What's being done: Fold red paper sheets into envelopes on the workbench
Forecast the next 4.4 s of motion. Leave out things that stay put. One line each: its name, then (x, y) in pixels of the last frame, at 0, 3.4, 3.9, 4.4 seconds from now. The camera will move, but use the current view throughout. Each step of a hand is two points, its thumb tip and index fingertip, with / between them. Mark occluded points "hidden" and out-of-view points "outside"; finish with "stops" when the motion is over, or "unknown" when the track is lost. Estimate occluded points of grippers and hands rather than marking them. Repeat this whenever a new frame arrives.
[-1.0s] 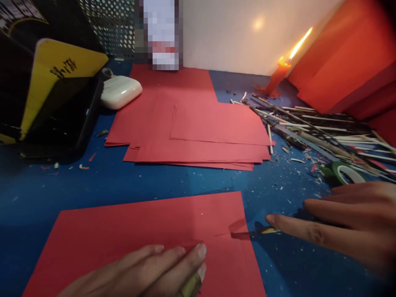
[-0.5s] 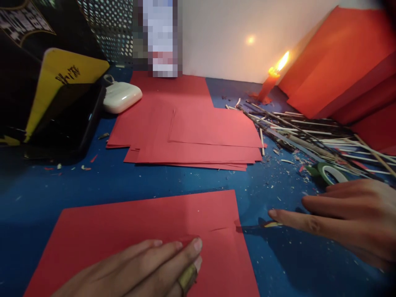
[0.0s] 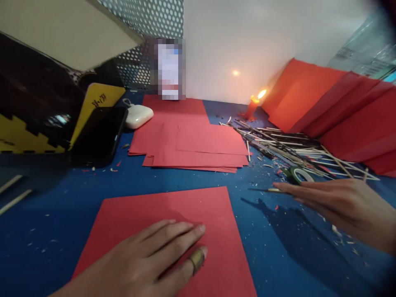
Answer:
red paper sheet: (213, 268) (188, 254) (188, 250) (191, 245)
red paper sheet: (164, 209) (152, 166) stops
slim yellow and black craft knife: (277, 191) (277, 179) stops
right hand: (304, 197)/(274, 185) (261, 290)/(244, 276) (260, 261)/(248, 236) (268, 272)/(237, 243)

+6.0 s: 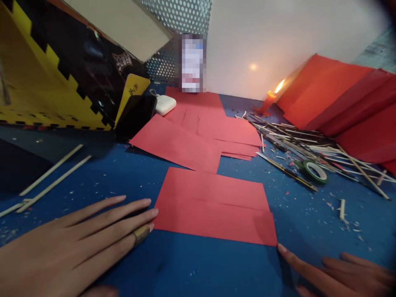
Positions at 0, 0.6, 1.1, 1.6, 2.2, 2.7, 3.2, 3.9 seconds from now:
red paper sheet: hidden (213, 205) (215, 201) (207, 199) (228, 147) (209, 203) (186, 156) (187, 150)

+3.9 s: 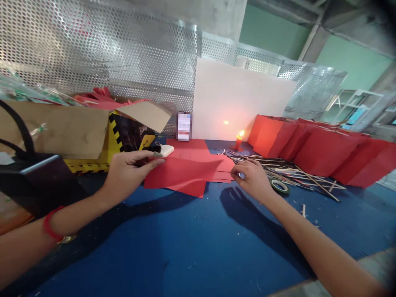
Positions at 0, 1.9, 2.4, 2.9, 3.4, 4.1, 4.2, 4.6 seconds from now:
red paper sheet: (184, 173) (159, 250) (183, 250) (195, 243) (183, 250) (181, 252) (180, 253) (184, 254)
left hand: (163, 160)/(162, 158) (161, 160)/(160, 177) (172, 179)/(170, 162) (182, 184)/(180, 176) (180, 197)/(188, 189) (177, 206)/(191, 194) (178, 206)/(190, 198) (181, 205)/(190, 200)
right hand: (235, 171)/(233, 176) (155, 175)/(139, 193) unknown

